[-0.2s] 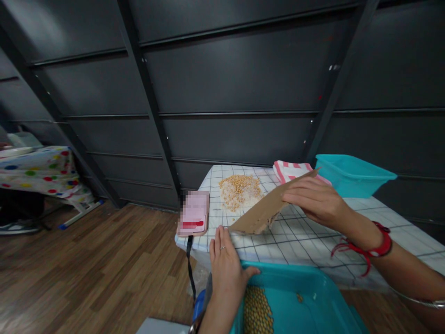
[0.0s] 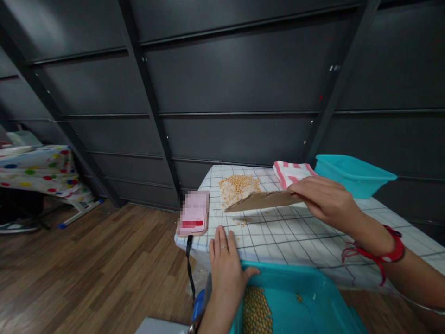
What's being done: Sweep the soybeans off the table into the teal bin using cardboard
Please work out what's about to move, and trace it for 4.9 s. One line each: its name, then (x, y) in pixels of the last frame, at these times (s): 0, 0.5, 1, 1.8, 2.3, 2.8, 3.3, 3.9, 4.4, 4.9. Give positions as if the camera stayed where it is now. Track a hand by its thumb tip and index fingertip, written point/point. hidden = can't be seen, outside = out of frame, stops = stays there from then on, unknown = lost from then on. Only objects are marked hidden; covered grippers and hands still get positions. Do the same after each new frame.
brown cardboard strip: (274, 199) (272, 209) (273, 209) (284, 220) (290, 224) (321, 211) (301, 232) (298, 229) (324, 256) (325, 235)
right hand: (299, 192)/(285, 194) (291, 200)/(278, 204) (293, 200)/(279, 204) (309, 215)/(292, 218) (316, 217)/(298, 222) (343, 208)/(319, 207) (323, 231)/(301, 233) (321, 224)/(302, 225) (361, 248)/(343, 255) (357, 228)/(326, 229)

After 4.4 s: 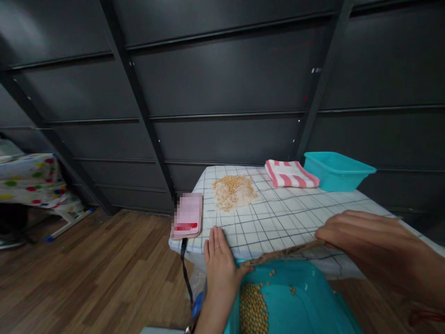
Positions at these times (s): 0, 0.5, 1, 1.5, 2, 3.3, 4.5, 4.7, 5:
brown cardboard strip: (306, 247) (306, 228) (307, 246) (305, 220) (292, 213) (255, 210) (258, 175) (260, 174) (256, 180)
right hand: (336, 236)/(322, 245) (332, 219)/(308, 222) (337, 235)/(317, 248) (332, 215)/(308, 215) (317, 206)/(293, 208) (264, 215)/(255, 214) (262, 173)/(255, 172) (265, 170)/(257, 168) (260, 175)/(253, 176)

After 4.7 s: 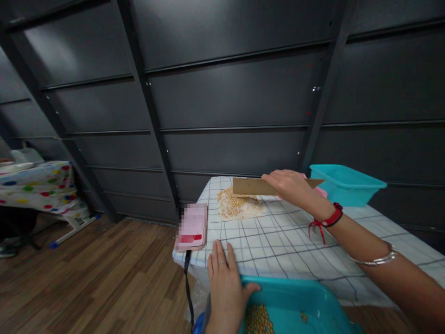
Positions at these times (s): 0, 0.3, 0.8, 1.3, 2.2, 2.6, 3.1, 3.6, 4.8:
brown cardboard strip: (266, 186) (262, 192) (267, 193) (268, 201) (266, 209) (267, 210) (268, 211) (267, 214) (269, 223)
pile of soybeans and white grains: (238, 203) (237, 203) (237, 203) (242, 200) stops
right hand: (271, 183)/(263, 181) (266, 188)/(259, 189) (279, 190)/(267, 189) (281, 198)/(267, 198) (281, 205)/(267, 205) (282, 206)/(268, 207) (282, 208)/(269, 208) (278, 210)/(266, 210) (285, 221)/(270, 222)

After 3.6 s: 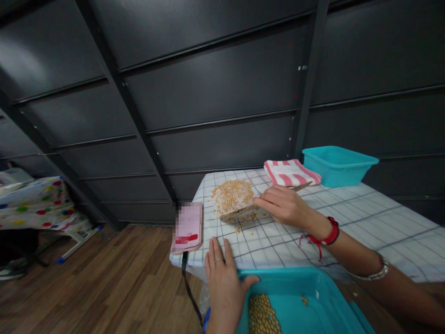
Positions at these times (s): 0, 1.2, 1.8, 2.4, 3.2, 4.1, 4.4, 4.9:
brown cardboard strip: (254, 208) (255, 218) (274, 201) (277, 207) (280, 217) (295, 198) (295, 202) (297, 209)
right hand: (264, 203)/(253, 204) (271, 214)/(256, 216) (295, 197)/(273, 197) (295, 199)/(276, 201) (300, 209)/(284, 212) (314, 193)/(294, 194) (314, 198)/(294, 198) (319, 203)/(294, 203)

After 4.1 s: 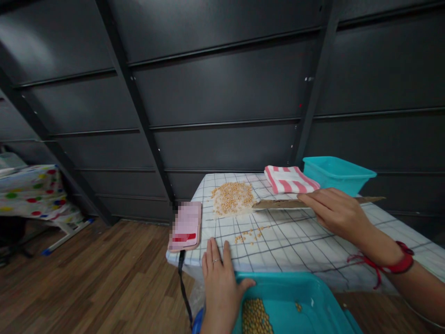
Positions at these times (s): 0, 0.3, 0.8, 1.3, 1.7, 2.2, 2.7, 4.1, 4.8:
brown cardboard strip: (299, 203) (298, 207) (300, 214) (298, 223) (281, 229) (278, 227) (284, 234) (328, 268) (293, 241)
right hand: (317, 199)/(298, 199) (317, 204)/(297, 203) (322, 210)/(298, 208) (326, 223)/(299, 222) (303, 228)/(281, 228) (297, 222)/(278, 225) (304, 226)/(290, 231) (362, 261)/(345, 266) (314, 234)/(298, 241)

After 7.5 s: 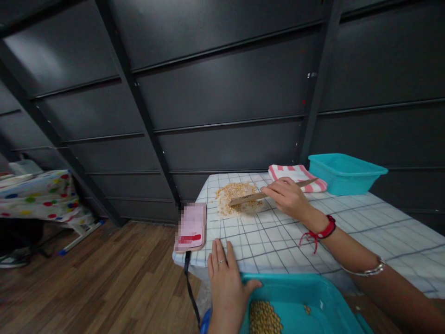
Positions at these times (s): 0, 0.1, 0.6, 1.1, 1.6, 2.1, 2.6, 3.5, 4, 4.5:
brown cardboard strip: (263, 195) (266, 195) (261, 196) (259, 193) (261, 191) (264, 176) (259, 176) (254, 180) (258, 177) (267, 180)
right hand: (274, 191)/(261, 192) (278, 190)/(263, 191) (266, 195)/(258, 196) (269, 190)/(258, 191) (271, 188)/(257, 187) (251, 171)/(253, 168) (244, 172)/(246, 165) (243, 172)/(244, 166) (245, 170)/(247, 163) (254, 167)/(258, 161)

